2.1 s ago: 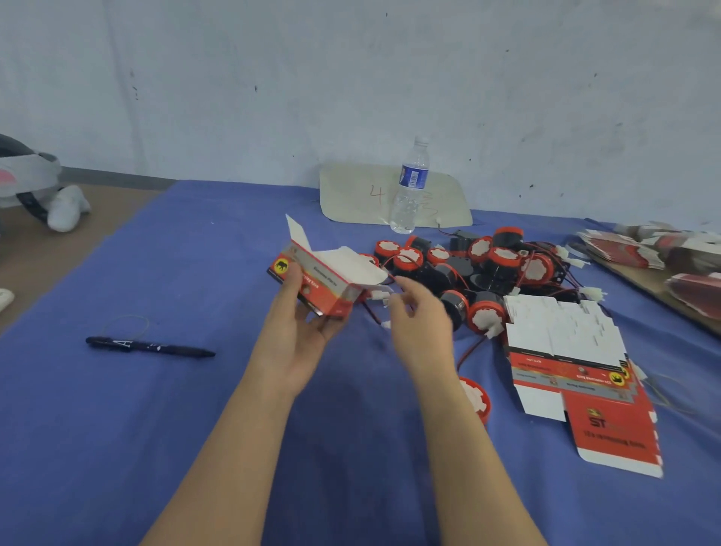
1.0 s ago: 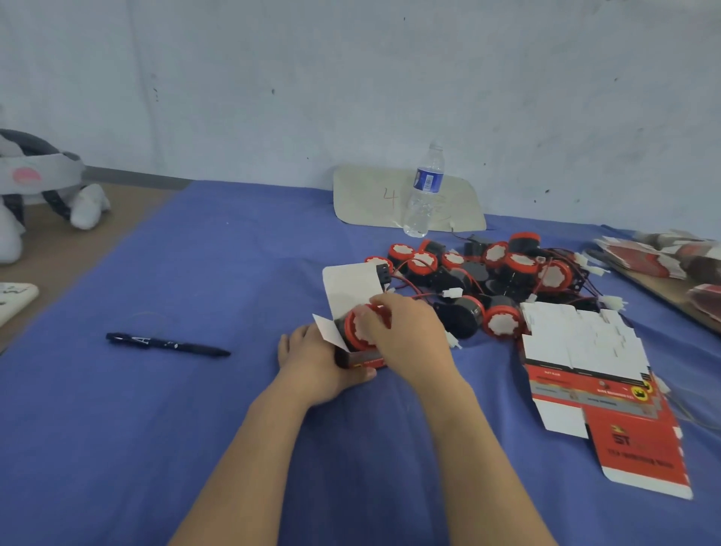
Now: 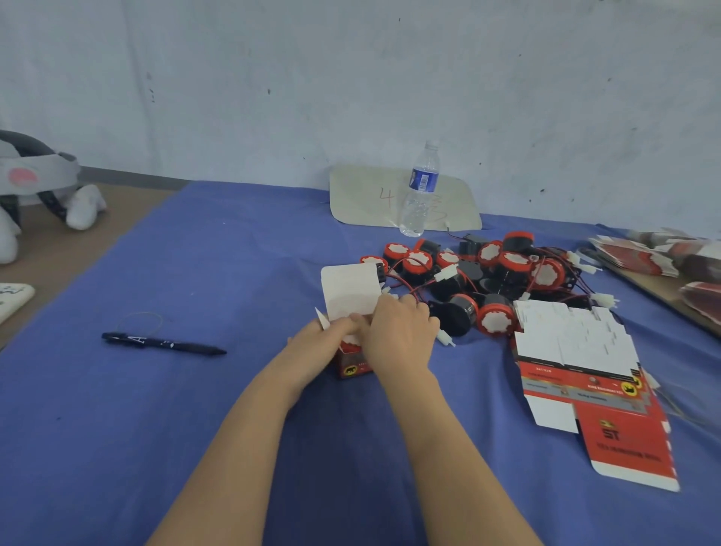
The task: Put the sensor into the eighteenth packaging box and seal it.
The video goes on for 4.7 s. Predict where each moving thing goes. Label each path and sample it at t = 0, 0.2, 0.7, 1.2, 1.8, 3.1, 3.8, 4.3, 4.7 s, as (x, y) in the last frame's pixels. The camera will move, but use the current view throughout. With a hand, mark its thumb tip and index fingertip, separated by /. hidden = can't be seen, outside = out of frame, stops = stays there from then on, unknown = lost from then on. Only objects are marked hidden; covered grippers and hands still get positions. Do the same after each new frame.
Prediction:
red and white packaging box: (354, 347) (361, 345) (372, 349) (371, 350) (369, 350) (367, 344) (372, 345) (367, 342) (374, 343)
left hand: (357, 318)/(374, 320) (352, 324)/(359, 323) (355, 324)/(352, 324) (355, 325)/(349, 324) (359, 325)/(347, 325) (368, 324)/(329, 292) (349, 322)/(322, 290) (349, 323)/(342, 300) (338, 333)/(359, 322)
right hand: (356, 306)/(381, 307) (380, 298)/(387, 300) (404, 282)/(413, 243) (397, 301)/(408, 292) (401, 301)/(399, 308) (383, 329)/(384, 339) (409, 298)/(409, 285) (370, 320)/(372, 320) (389, 331)/(391, 276)

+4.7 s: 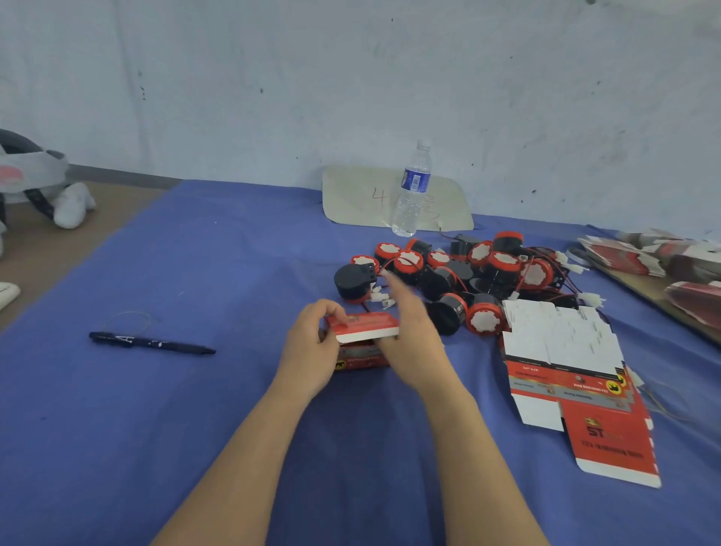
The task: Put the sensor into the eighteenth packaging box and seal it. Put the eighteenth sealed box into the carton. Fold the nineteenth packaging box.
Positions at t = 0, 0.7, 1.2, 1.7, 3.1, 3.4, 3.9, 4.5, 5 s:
red and white packaging box: (567, 378) (567, 378) (567, 378) (567, 378) (567, 378) (567, 378) (554, 365) (416, 286) (362, 289)
left hand: (328, 332)/(348, 321) (356, 333)/(362, 314) (356, 322)/(363, 309) (349, 327)/(367, 312) outside (617, 370)/(578, 343) (551, 364)/(519, 345) (388, 292)/(387, 272) (365, 289)/(324, 270)
right hand: (378, 330)/(380, 275) (368, 330)/(359, 315) (369, 319)/(361, 311) (377, 323)/(362, 317) unknown

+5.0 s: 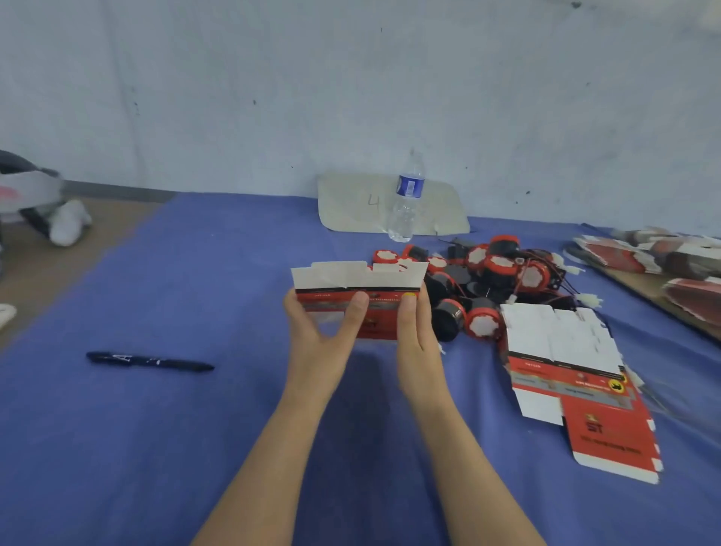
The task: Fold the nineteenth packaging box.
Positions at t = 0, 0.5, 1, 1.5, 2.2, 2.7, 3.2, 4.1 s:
red and white packaging box: (359, 298) (358, 306) (364, 301) (384, 293) (382, 326) (389, 324) (374, 326) (391, 327)
left hand: (362, 300)/(321, 281) (331, 288)/(322, 297) (332, 296)/(335, 279) (378, 298)/(376, 280) (380, 303)/(366, 293) (359, 304)/(361, 270) (339, 311)/(353, 279) (368, 294)/(385, 273)
right hand: (406, 298)/(409, 266) (425, 301)/(400, 280) (411, 296)/(397, 278) (407, 288)/(398, 268) (401, 294)/(385, 284) (408, 296)/(394, 280) (405, 283)/(384, 273) (405, 299)/(391, 290)

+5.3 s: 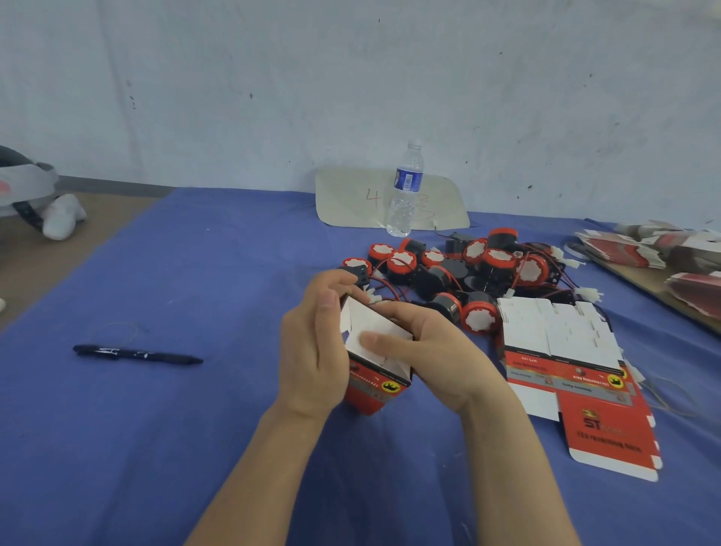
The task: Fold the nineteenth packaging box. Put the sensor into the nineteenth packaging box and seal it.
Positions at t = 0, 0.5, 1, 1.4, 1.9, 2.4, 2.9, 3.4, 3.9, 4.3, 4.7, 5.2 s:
red and white packaging box: (374, 355) (348, 325) (410, 322) (356, 286) (366, 320) (324, 319) (269, 292) (285, 296) (338, 326) (353, 353) stops
red and black wired sensor: (338, 277) (338, 277) (338, 277) (338, 277) (338, 277) (341, 312) (343, 341) (321, 356) (371, 251) (334, 295) (338, 328) (343, 325)
red and black wired sensor: (356, 268) (356, 268) (356, 268) (356, 268) (356, 268) (356, 268) (350, 300) (348, 307) hidden hidden hidden hidden
left hand: (323, 279)/(358, 280) (279, 273)/(317, 265) (390, 292)/(388, 268) (334, 286)/(345, 300) (330, 330)/(332, 306) (279, 327)/(255, 282) (228, 296)/(245, 301) (250, 295)/(256, 308) (300, 294)/(306, 318) (322, 308)/(340, 325) (311, 295)/(342, 311) (331, 303)/(346, 314)
right hand: (359, 334)/(353, 311) (386, 277)/(368, 259) (457, 280)/(387, 300) (373, 298)/(378, 288) (385, 330)/(381, 300) (378, 303)/(382, 277) (420, 313)/(419, 333) (328, 350)/(347, 329) (377, 291)/(392, 247) (359, 325)/(343, 274) (324, 338)/(335, 311) (344, 342)/(347, 304)

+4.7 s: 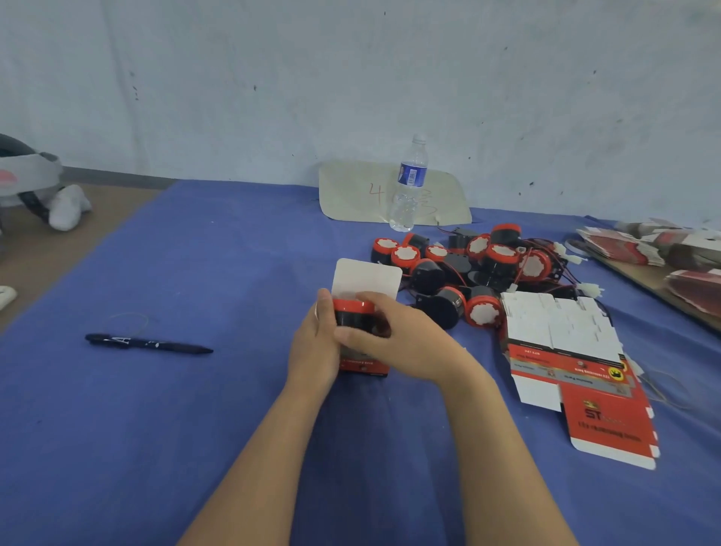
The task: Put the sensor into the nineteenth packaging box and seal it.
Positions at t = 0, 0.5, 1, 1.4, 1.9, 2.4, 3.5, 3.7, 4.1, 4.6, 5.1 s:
red and black wired sensor: (355, 317) (357, 315) (345, 322) (345, 329) (349, 327) (348, 327) (352, 328) (349, 327) (363, 330) stops
left hand: (320, 287)/(349, 304) (339, 296)/(353, 306) (352, 317)/(353, 315) (360, 326)/(347, 313) (354, 318)/(338, 295) (359, 320)/(348, 309) (375, 313)/(345, 309) (356, 309)/(344, 315) (345, 320)/(345, 315) (347, 323)/(348, 322) (343, 318)/(344, 322)
right hand: (334, 330)/(343, 303) (352, 333)/(355, 297) (368, 328)/(361, 327) (371, 326)/(355, 320) (409, 291)/(409, 283) (386, 299)/(382, 299) (388, 314)/(377, 298) (371, 319)/(372, 319) (391, 309)/(385, 307) (369, 317)/(387, 333) (382, 330)/(385, 348)

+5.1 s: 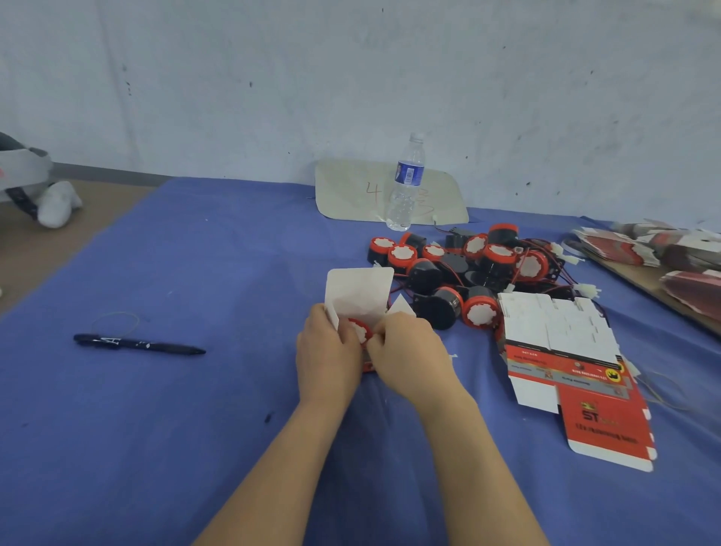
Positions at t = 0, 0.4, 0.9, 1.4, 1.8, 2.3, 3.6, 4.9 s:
left hand: (339, 318)/(340, 322) (328, 319)/(327, 317) (333, 314)/(325, 307) (347, 316)/(342, 305) (333, 326)/(342, 311) (336, 312)/(363, 298) (350, 316)/(355, 297) (344, 320)/(362, 303)
right hand: (378, 330)/(381, 349) (370, 328)/(384, 351) (422, 298)/(410, 290) (371, 323)/(402, 283) (351, 331)/(357, 302) (368, 318)/(380, 293) (381, 315)/(378, 298) (375, 325)/(373, 316)

